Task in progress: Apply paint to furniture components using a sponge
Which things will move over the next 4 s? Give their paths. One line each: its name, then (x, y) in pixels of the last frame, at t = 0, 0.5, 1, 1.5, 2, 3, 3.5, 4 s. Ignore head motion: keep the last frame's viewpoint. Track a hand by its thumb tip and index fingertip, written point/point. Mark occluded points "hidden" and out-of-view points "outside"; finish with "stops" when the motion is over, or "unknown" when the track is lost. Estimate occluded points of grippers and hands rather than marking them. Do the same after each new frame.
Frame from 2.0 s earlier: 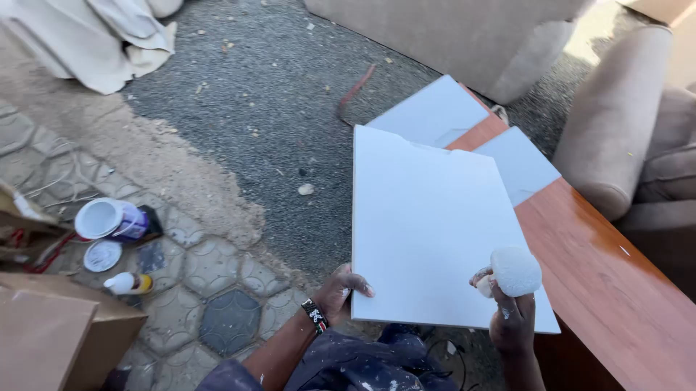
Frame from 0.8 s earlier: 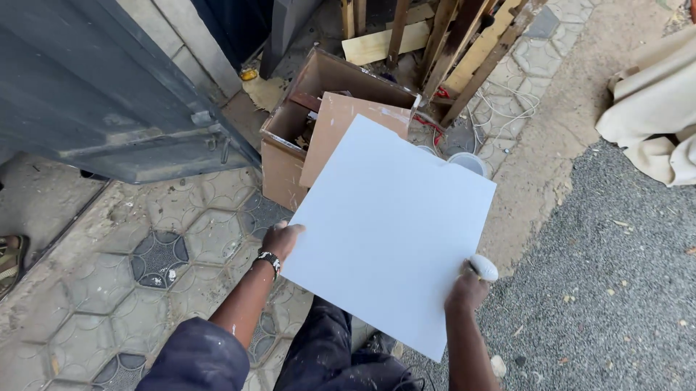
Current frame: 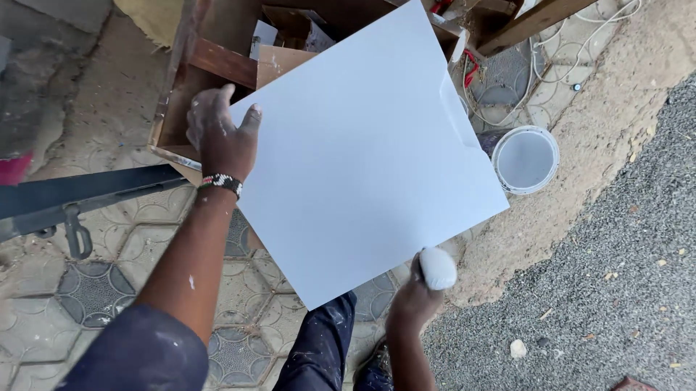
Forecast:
white panel with recessed handle: (364, 157) (368, 151) (331, 138) (423, 179) stops
paint-soaked yellow sponge: (437, 268) (467, 110) (460, 189) (502, 207) (542, 188) (545, 77) (526, 165) (510, 155)
left hand: (254, 109)/(231, 88) (272, 175)/(254, 175) (292, 43)/(253, 25) (474, 230)/(469, 243) (430, 199)/(431, 195) (459, 186)/(452, 184) (509, 235)/(511, 228) (509, 216)/(509, 208)
right hand: (415, 259)/(425, 258) (447, 111)/(463, 111) (437, 186)/(434, 188) (510, 218)/(502, 205) (556, 185)/(553, 178) (559, 66)/(567, 67) (518, 170)/(525, 155) (509, 164)/(510, 160)

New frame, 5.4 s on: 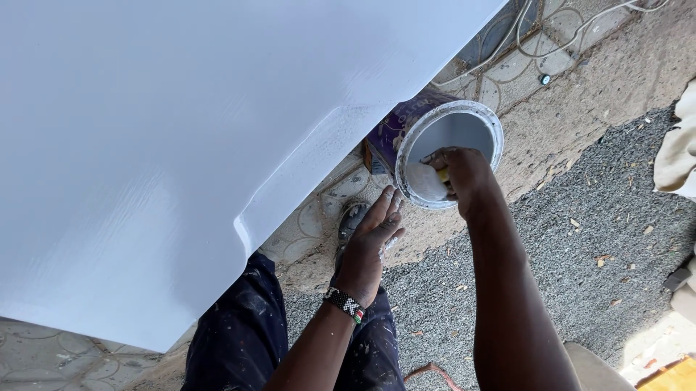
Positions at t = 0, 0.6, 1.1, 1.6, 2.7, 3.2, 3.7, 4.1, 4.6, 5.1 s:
white panel with recessed handle: (169, 125) (169, 125) (169, 125) (169, 125) (169, 125) (169, 125) outside outside outside outside
paint-soaked yellow sponge: (427, 180) (430, 163) (430, 134) (426, 165) (442, 208) (346, 188) (282, 178) (307, 128) (430, 131) (381, 61)
left hand: (400, 215)/(391, 186) (390, 213)/(384, 185) (391, 214)/(386, 189) (393, 214)/(388, 187) (374, 273)/(387, 262) (123, 26)/(97, 169) outside/(82, 119) outside/(95, 124) outside/(88, 126) outside/(91, 128)
right hand: (435, 165)/(431, 166) (437, 158)/(436, 149) (425, 145)/(432, 142) (443, 158)/(435, 152) (472, 210)/(448, 178) (332, 214)/(395, 179) (265, 191)/(277, 175) (331, 140)/(324, 142) (462, 167)/(441, 147) (376, 68)/(395, 48)

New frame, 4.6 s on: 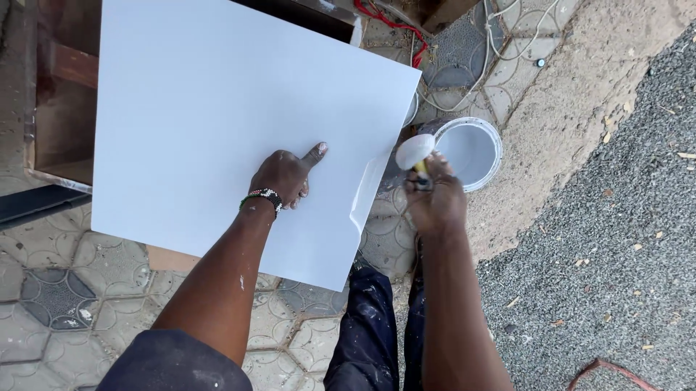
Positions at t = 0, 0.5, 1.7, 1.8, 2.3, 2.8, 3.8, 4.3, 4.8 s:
paint-soaked yellow sponge: (415, 153) (382, 139) (386, 113) (396, 39) (447, 72) (388, 192) (363, 198) (381, 239) (376, 241)
left hand: (324, 145)/(305, 198) (321, 142)/(308, 197) (303, 130)/(307, 196) (302, 132)/(306, 198) (306, 132)/(296, 194) (309, 130)/(306, 196) (317, 133)/(309, 192) stops
right hand: (435, 162)/(426, 157) (381, 143)/(385, 132) (368, 124)/(379, 130) (402, 30)/(414, 32) (454, 80)/(455, 66) (388, 190)/(395, 182) (365, 194)/(366, 193) (381, 231)/(378, 231) (379, 244)/(375, 232)

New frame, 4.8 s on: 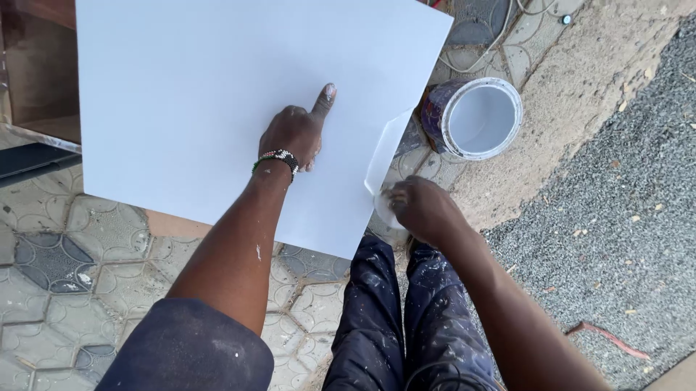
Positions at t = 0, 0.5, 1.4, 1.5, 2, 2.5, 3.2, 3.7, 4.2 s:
white panel with recessed handle: (252, 98) (252, 99) (250, 103) (250, 107) (252, 105) (247, 117) (247, 117) (247, 117) (245, 107)
paint-soaked yellow sponge: (390, 207) (397, 142) (434, 59) (405, 72) (398, 223) (417, 146) (439, 173) (444, 101) (391, 204)
left hand: (335, 83)/(322, 155) (333, 85)/(322, 158) (329, 84)/(309, 150) (329, 84)/(308, 151) (332, 83)/(312, 144) (338, 156)/(343, 201) (339, 242)/(359, 241) (419, 226)/(425, 232) (381, 85)/(368, 146)
right hand: (394, 211)/(389, 199) (398, 134)/(401, 134) (435, 59)/(445, 43) (410, 75)/(402, 71) (403, 226)/(400, 211) (432, 139)/(426, 134) (454, 165)/(446, 158) (466, 93)/(441, 89) (397, 201)/(383, 192)

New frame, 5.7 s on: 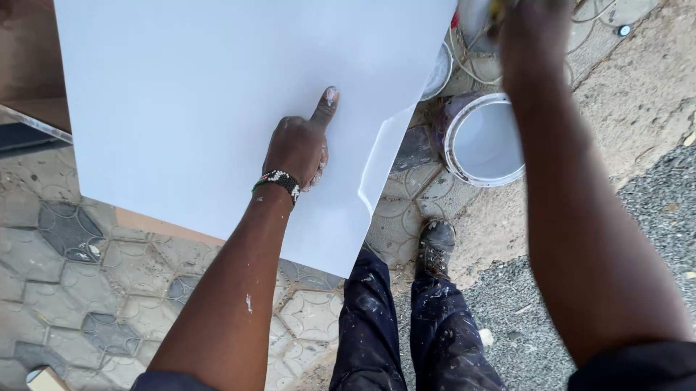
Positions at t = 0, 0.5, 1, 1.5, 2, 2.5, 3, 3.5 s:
paint-soaked yellow sponge: (478, 17) (492, 4) outside (404, 137) (465, 103) (403, 131) (382, 207) (382, 197)
left hand: (336, 86)/(318, 162) (329, 81)/(332, 164) (324, 82)/(329, 166) (333, 81)/(334, 164) (333, 83)/(335, 162) (327, 82)/(337, 156) (333, 79)/(329, 157) (334, 76)/(322, 153)
right hand: (511, 7)/(517, 12) (362, 172)/(368, 169) outside (398, 145)/(414, 131) (470, 92)/(493, 95) (409, 127)/(419, 118) (383, 197)/(375, 193) (384, 186)/(376, 185)

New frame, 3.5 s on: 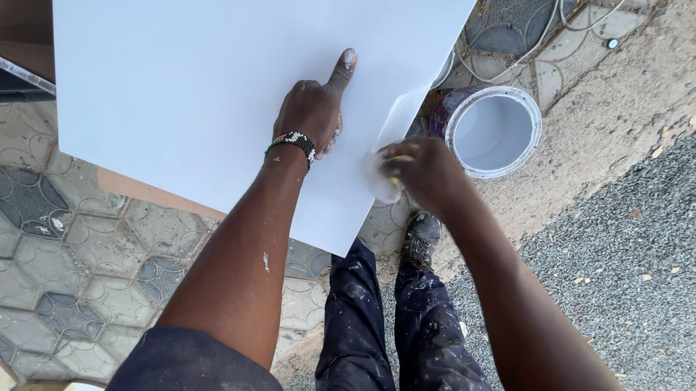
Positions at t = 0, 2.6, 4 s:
white panel with recessed handle: (250, 76) (244, 72) (235, 80)
paint-soaked yellow sponge: (385, 178) outside (399, 136)
left hand: (353, 47)/(332, 126) (338, 45)/(322, 126) (335, 129)/(338, 163)
right hand: (388, 167)/(378, 166) outside (406, 117)/(388, 120)

